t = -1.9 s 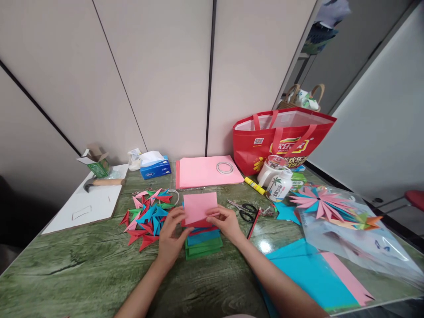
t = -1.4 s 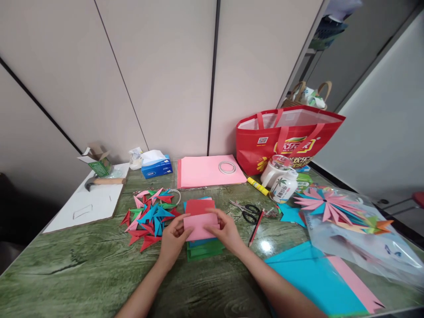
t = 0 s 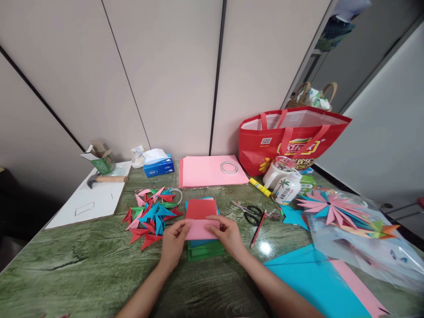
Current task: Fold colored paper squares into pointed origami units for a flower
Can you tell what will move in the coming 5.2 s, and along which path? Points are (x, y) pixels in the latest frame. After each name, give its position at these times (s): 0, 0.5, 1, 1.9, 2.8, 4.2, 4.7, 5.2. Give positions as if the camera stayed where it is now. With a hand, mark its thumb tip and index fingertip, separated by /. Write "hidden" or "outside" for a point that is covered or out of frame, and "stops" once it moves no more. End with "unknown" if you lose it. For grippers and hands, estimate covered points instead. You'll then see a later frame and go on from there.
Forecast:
small pink paper square: (202, 230) (202, 230) (202, 230) (202, 231) (202, 231) (201, 233) (206, 233) (210, 239)
left hand: (191, 225)/(194, 221) (191, 224)/(194, 221) (191, 225)/(194, 222) (190, 224)/(193, 225) (191, 225)/(193, 225) (205, 238)/(203, 233) (209, 244)/(207, 230) (211, 252)/(205, 222)
right hand: (207, 228)/(206, 221) (207, 227)/(207, 222) (207, 227)/(207, 224) (206, 228)/(206, 226) (207, 228)/(207, 227) (207, 227)/(206, 233) (213, 225)/(212, 228) (215, 232)/(214, 234)

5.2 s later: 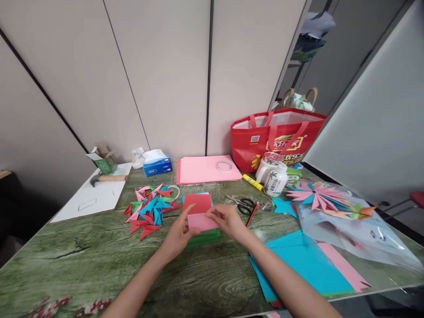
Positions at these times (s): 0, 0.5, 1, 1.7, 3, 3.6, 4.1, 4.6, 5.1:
left hand: (202, 232)/(199, 209) (202, 243)/(207, 233) (201, 238)/(206, 231) (201, 238)/(205, 229) (204, 237)/(204, 218) (199, 233)/(199, 215) (199, 234)/(200, 215) (195, 236)/(202, 224) (189, 222)/(184, 213)
right hand: (207, 214)/(206, 219) (206, 220)/(206, 225) (207, 233)/(207, 201) (207, 234)/(206, 206) (215, 226)/(210, 205) (214, 220)/(215, 193) (212, 222)/(211, 196) (206, 228)/(205, 224) (210, 220)/(209, 215)

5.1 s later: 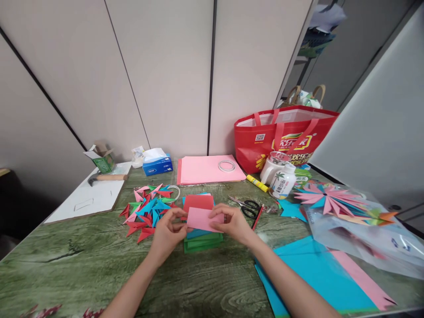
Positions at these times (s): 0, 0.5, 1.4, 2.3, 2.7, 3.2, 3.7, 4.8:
small pink paper square: (203, 220) (199, 218) (197, 223) (197, 222) (195, 227) (195, 224) (200, 216) (199, 228)
left hand: (189, 226)/(184, 215) (198, 228)/(197, 225) (196, 228)/(192, 215) (196, 226)/(195, 215) (195, 227)/(195, 220) (189, 224)/(191, 218) (190, 226)/(192, 210) (193, 226)/(191, 210)
right hand: (212, 224)/(211, 219) (208, 221)/(209, 221) (199, 241)/(199, 220) (203, 231)/(200, 219) (204, 227)/(199, 223) (211, 223)/(208, 214) (209, 220)/(207, 221) (202, 229)/(202, 220)

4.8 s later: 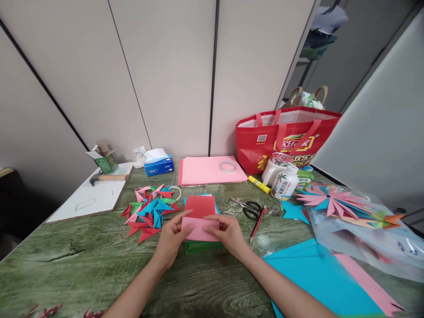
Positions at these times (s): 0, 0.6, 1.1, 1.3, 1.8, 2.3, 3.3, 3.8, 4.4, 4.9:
small pink paper square: (200, 229) (200, 231) (201, 231) (201, 231) (201, 230) (202, 230) (203, 236) (205, 235) (208, 234) (204, 225)
left hand: (195, 226)/(192, 210) (195, 226)/(199, 223) (195, 225)/(199, 224) (196, 225)/(199, 224) (195, 226)/(198, 224) (195, 226)/(198, 224) (205, 239)/(204, 232) (205, 241)/(206, 232) (203, 241)/(207, 222) (201, 237)/(206, 225)
right hand: (204, 230)/(204, 221) (205, 230)/(204, 223) (205, 229)/(204, 223) (205, 229)/(205, 223) (206, 228)/(208, 222) (207, 228)/(209, 223) (206, 228)/(206, 234) (207, 227)/(207, 231) (209, 225)/(209, 228) (208, 229)/(213, 202)

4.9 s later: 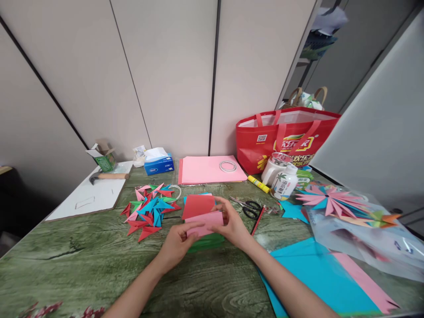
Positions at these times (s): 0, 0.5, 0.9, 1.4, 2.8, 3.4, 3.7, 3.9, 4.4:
small pink paper square: (204, 223) (204, 224) (205, 221) (204, 221) (198, 222) (203, 217) (206, 215) (201, 215) (200, 215)
left hand: (201, 235)/(206, 223) (200, 234)/(204, 221) (200, 232)/(204, 219) (202, 232)/(204, 217) (200, 226)/(201, 217) (191, 220)/(189, 202) (195, 234)/(207, 225) (199, 236)/(208, 230) (198, 227)/(178, 201)
right hand: (208, 227)/(213, 201) (206, 234)/(208, 209) (207, 232)/(209, 208) (213, 228)/(213, 210) (200, 248)/(203, 231) (211, 218)/(214, 215) (215, 216)/(216, 200) (213, 219)/(205, 213) (202, 234)/(204, 216)

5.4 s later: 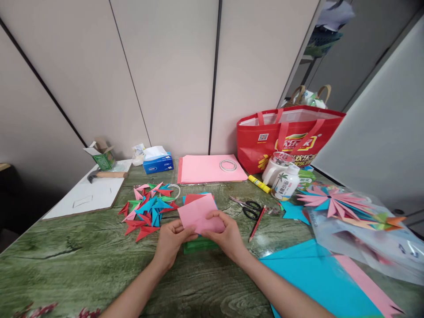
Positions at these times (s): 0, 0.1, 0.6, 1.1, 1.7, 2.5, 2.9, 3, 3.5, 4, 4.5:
left hand: (197, 228)/(197, 221) (197, 227)/(197, 221) (196, 227)/(196, 221) (199, 230)/(198, 223) (194, 225)/(193, 219) (194, 222)/(186, 201) (192, 224)/(191, 212) (192, 224)/(191, 212) (196, 230)/(198, 219) (202, 235)/(201, 222) (203, 237)/(205, 226)
right hand: (202, 232)/(207, 221) (202, 232)/(206, 224) (201, 234)/(200, 229) (201, 234)/(203, 231) (202, 237)/(199, 229) (205, 227)/(201, 216) (204, 243)/(192, 220) (204, 241)/(191, 224) (202, 230)/(207, 230) (204, 226)/(211, 227) (204, 227)/(207, 229)

